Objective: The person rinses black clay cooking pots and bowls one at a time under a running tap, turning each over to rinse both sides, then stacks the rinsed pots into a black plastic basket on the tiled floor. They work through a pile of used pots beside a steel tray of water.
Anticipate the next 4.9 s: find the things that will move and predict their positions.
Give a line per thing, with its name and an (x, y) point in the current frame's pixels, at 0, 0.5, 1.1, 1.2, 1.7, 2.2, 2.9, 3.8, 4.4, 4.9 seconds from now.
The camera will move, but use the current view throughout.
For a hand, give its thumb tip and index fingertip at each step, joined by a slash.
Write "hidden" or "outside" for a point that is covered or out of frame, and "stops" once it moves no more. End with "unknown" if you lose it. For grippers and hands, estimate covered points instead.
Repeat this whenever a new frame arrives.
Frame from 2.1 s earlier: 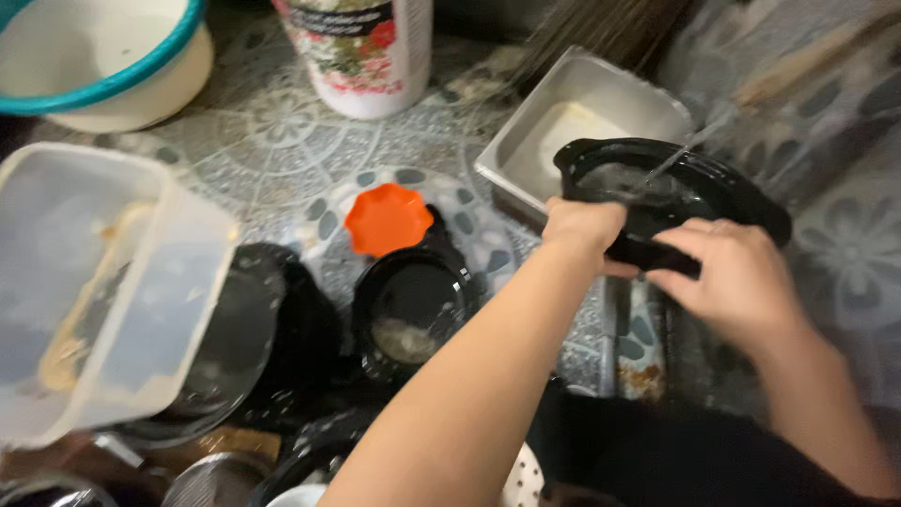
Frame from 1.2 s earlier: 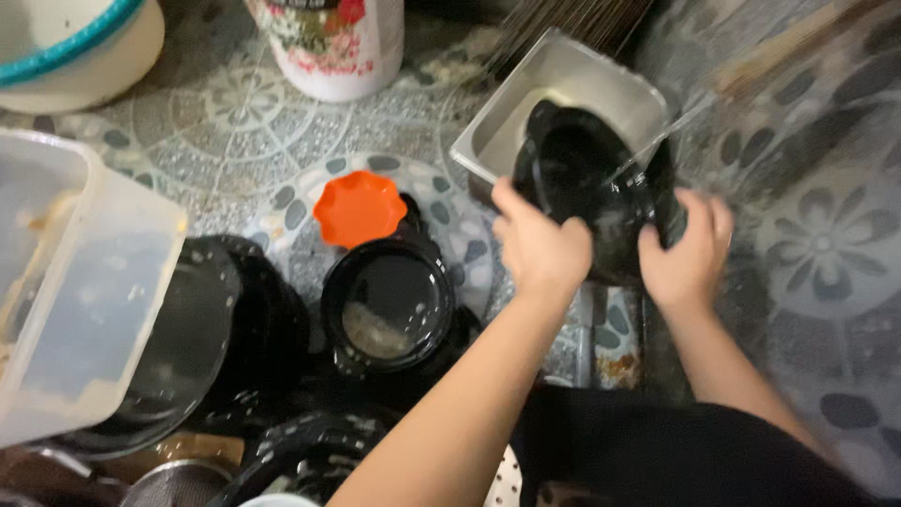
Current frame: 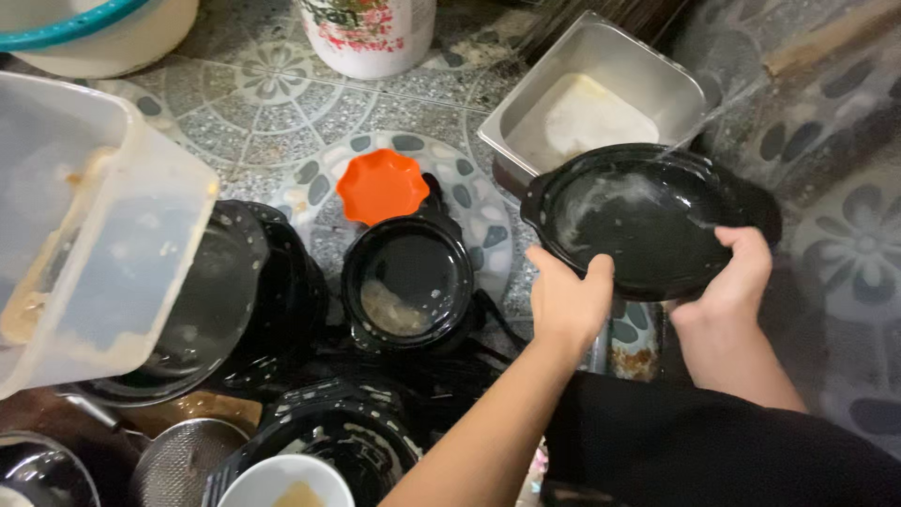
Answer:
large black clay pot: (648, 221) (696, 212) (618, 195) (613, 192) (614, 162) (649, 204) (597, 201) (591, 186) (601, 167) (646, 212)
left hand: (604, 261)/(546, 253) (583, 203)/(552, 219) (587, 179)/(545, 144) (588, 195)/(539, 156) (598, 216)/(531, 172) (571, 240)/(554, 236) (572, 229)/(544, 215) (578, 227)/(534, 206) (576, 216)/(537, 190) (556, 239)/(544, 226)
right hand: (726, 224)/(699, 211) (783, 235)/(749, 221) (659, 233)/(620, 229) (637, 247)/(595, 246) (614, 239)/(596, 234) (683, 253)/(672, 239) (660, 241)/(654, 232) (652, 228)/(644, 224) (626, 228)/(605, 227) (718, 230)/(699, 217)

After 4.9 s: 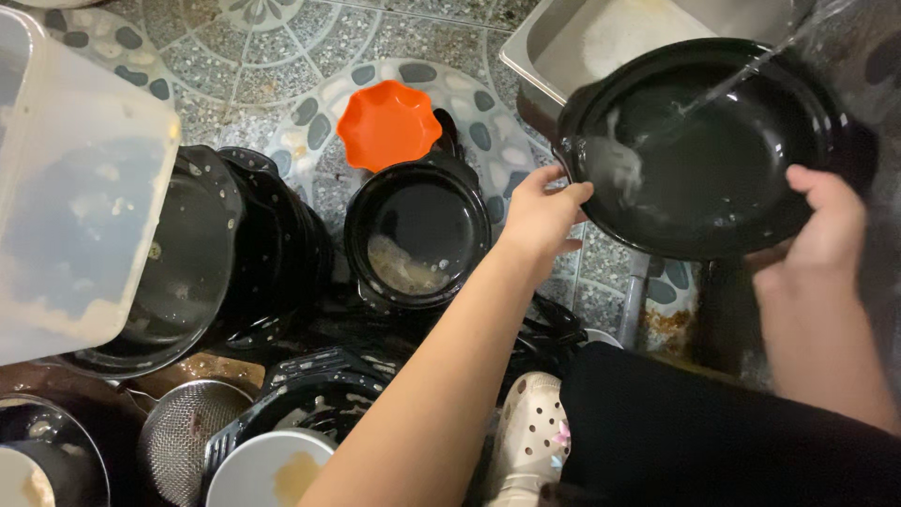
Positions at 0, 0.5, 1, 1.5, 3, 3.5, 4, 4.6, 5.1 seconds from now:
large black clay pot: (708, 149) (747, 156) (706, 145) (671, 118) (713, 147) (723, 119) (699, 164) (772, 132) (685, 83)
left hand: (590, 186)/(576, 169) (563, 243)/(557, 238) (556, 115)/(555, 142) (594, 137)/(572, 103) (651, 218)/(577, 169) (776, 202)/(763, 188) (667, 188)/(689, 170) (656, 121)/(655, 148) (613, 64)/(580, 81)
right hand: (803, 172)/(776, 154) (828, 127)/(829, 119) (820, 156)/(779, 139) (798, 128)/(714, 107) (799, 149)/(819, 111) (824, 86)/(842, 59) (795, 162)/(740, 127) outside/(863, 88) (812, 64)/(736, 40)

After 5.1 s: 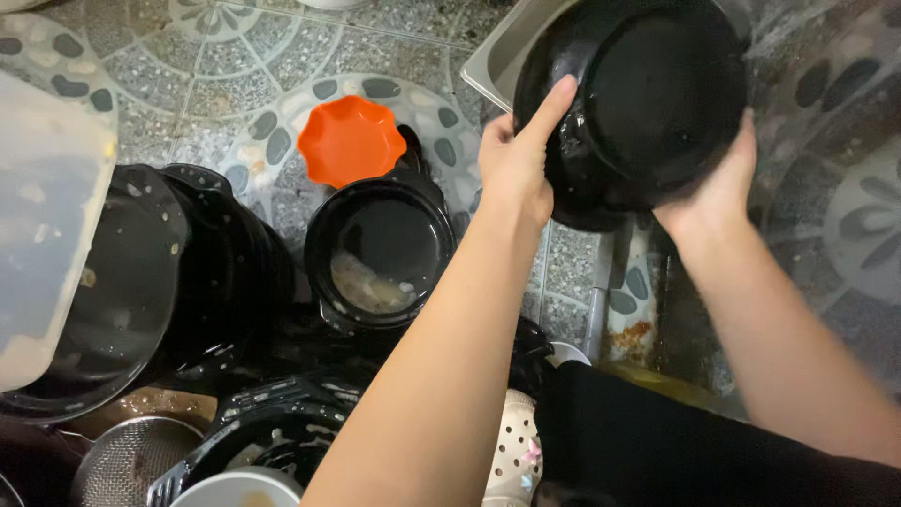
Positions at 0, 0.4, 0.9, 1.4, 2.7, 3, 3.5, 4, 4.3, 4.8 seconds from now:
large black clay pot: (633, 107) (631, 103) (737, 112) (666, 130) hidden hidden hidden outside outside hidden
left hand: (567, 89)/(538, 103) (534, 83)/(522, 96) (602, 142)/(620, 133) (532, 144)/(565, 159) unknown
right hand: (743, 93)/(678, 68) (755, 61)/(675, 46) (827, 136)/(769, 87) (804, 107)/(729, 69) unknown

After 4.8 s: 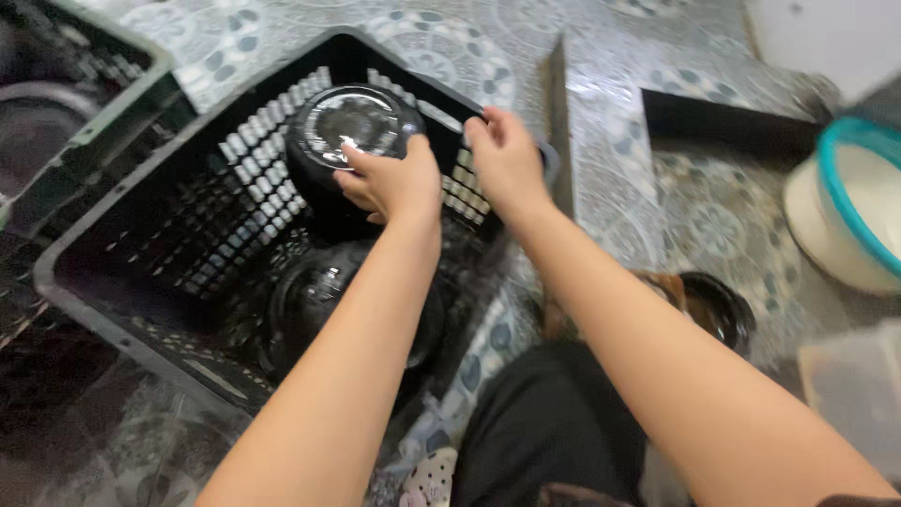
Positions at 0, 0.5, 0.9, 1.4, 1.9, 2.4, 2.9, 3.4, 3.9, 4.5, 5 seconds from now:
large black clay pot: (355, 141) (371, 202) hidden hidden hidden hidden hidden hidden hidden hidden hidden
left hand: (420, 136)/(340, 145) (777, 343)/(685, 282) outside outside outside outside outside outside outside outside outside
right hand: (471, 119)/(484, 107) (822, 389)/(798, 373) outside outside outside outside outside outside outside outside outside

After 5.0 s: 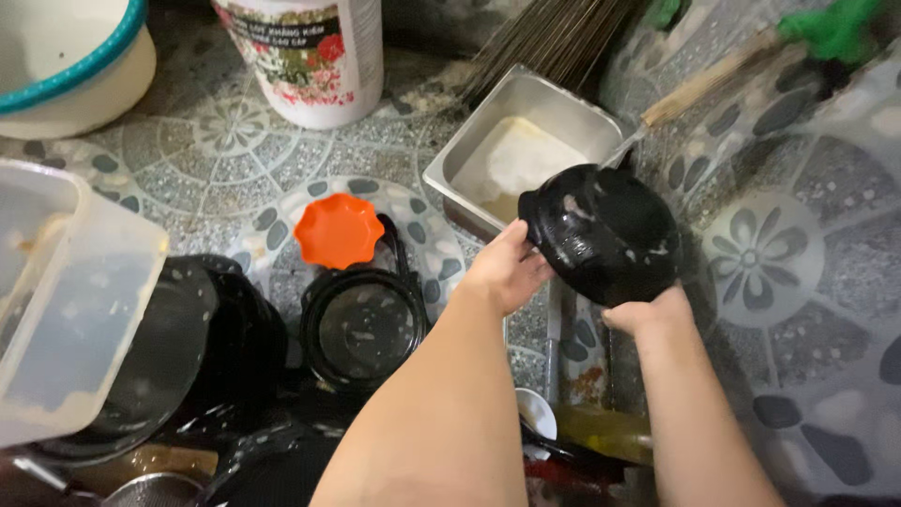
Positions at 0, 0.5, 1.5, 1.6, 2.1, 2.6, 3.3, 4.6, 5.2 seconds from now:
small black clay pot: (601, 234) (575, 207) (550, 184) (559, 189) (618, 213) (625, 215) (626, 212) (624, 220) (597, 225)
left hand: (521, 224)/(541, 218) (487, 232)/(510, 228) (471, 180)/(499, 191) (480, 184)/(506, 196) (520, 200)/(555, 199) (511, 182)/(546, 188) (517, 149)/(546, 162) (534, 222)/(519, 241) (519, 187)/(517, 216)
right hand: (650, 246)/(617, 232) (664, 194)/(612, 186) (626, 196)/(578, 193) (640, 204)/(593, 191) (696, 244)/(655, 210) (681, 246)/(654, 217) (648, 275)/(629, 264) (673, 246)/(659, 223) (688, 197)/(636, 185)

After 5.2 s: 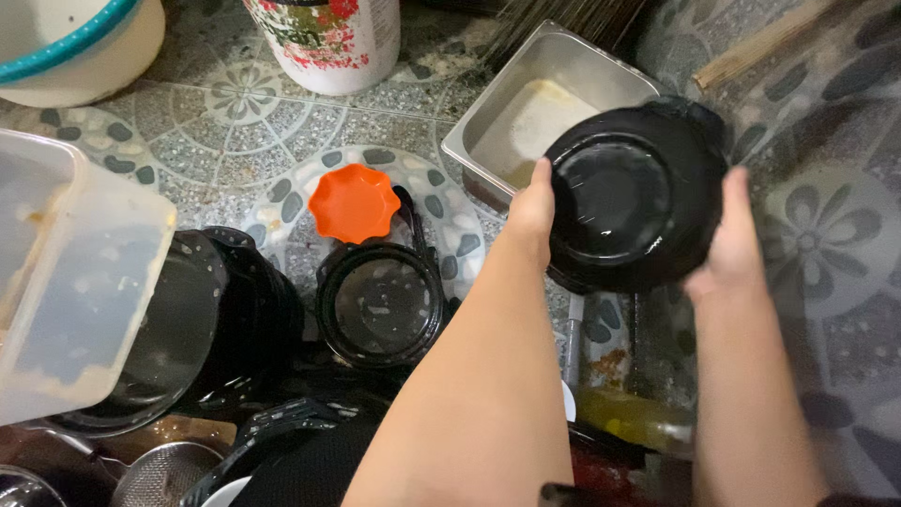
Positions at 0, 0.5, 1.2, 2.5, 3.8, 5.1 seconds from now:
small black clay pot: (633, 197) (630, 196) (611, 186) (611, 216) (581, 152) (549, 123)
left hand: (547, 155)/(543, 186) (583, 165)/(572, 187) (567, 206)/(571, 211) (561, 172)/(520, 168) (512, 184)/(481, 168) (507, 163)/(465, 138)
right hand: (742, 167)/(680, 153) (662, 167)/(660, 162) (609, 243)/(630, 216) (683, 204)/(636, 203) (623, 182)/(617, 171) (572, 166)/(530, 168)

